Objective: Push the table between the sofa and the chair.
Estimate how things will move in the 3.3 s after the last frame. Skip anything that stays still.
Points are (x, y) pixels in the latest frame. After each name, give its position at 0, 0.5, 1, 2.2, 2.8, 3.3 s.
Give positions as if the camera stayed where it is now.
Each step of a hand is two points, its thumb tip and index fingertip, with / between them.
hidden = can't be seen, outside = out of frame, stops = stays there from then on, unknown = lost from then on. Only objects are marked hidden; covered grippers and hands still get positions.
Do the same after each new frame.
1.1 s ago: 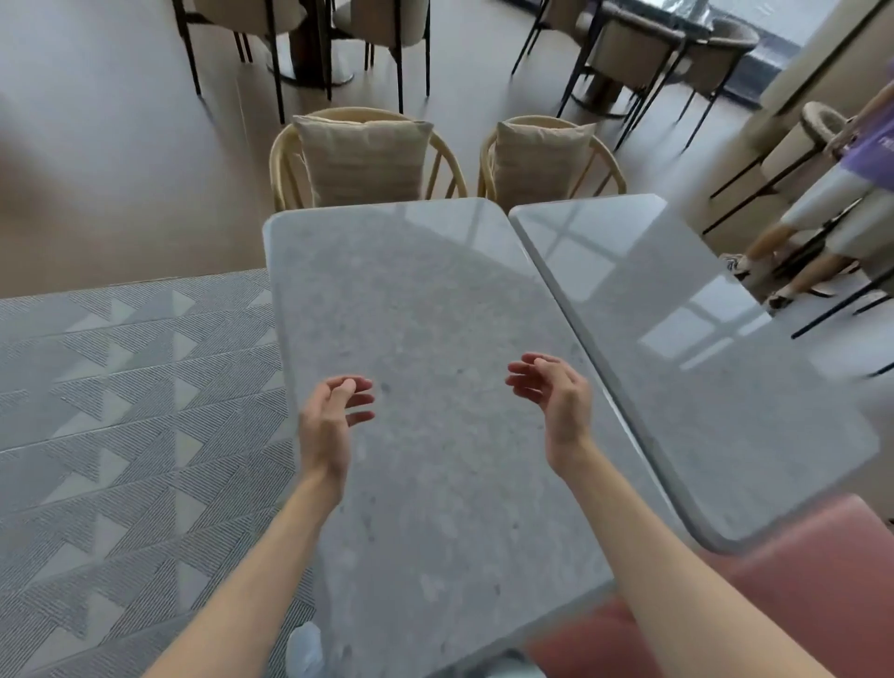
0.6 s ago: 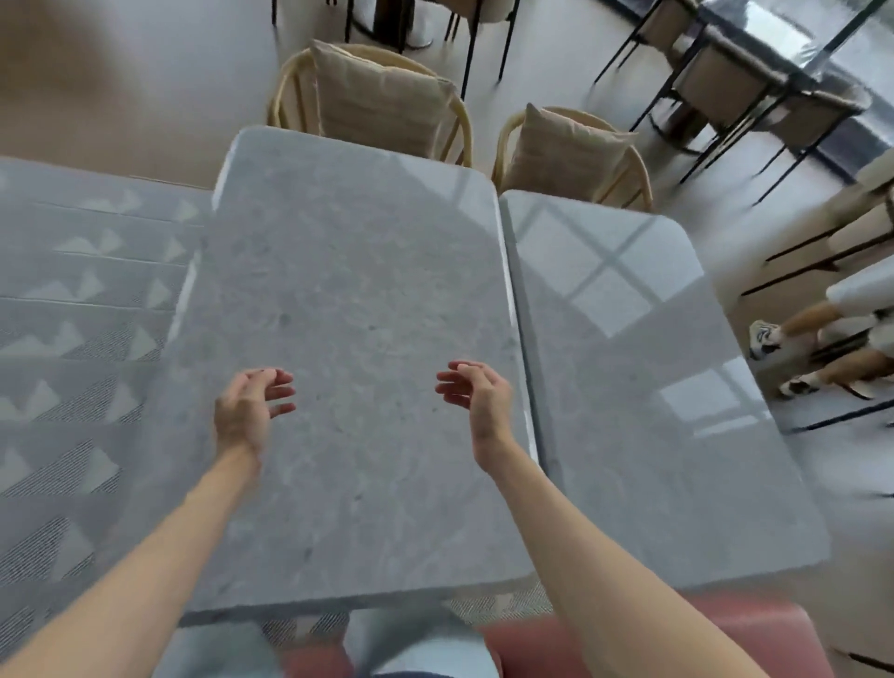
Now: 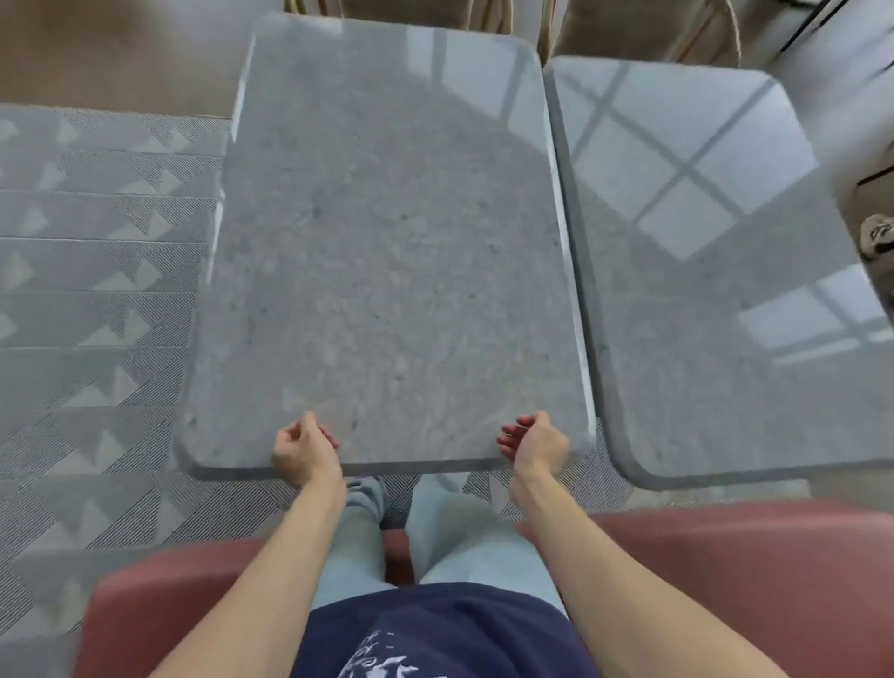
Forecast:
gray marble-top table: (394, 235) (390, 235) (394, 241) (409, 289) stops
left hand: (310, 417)/(317, 421) (316, 431)/(341, 436) (320, 437)/(345, 440) (334, 492)/(357, 488) (336, 495)/(351, 496) (296, 455)/(303, 451)
right hand: (527, 418)/(512, 421) (536, 426)/(509, 431) (530, 434)/(516, 442) (552, 483)/(530, 482) (551, 478)/(529, 480) (481, 450)/(469, 462)

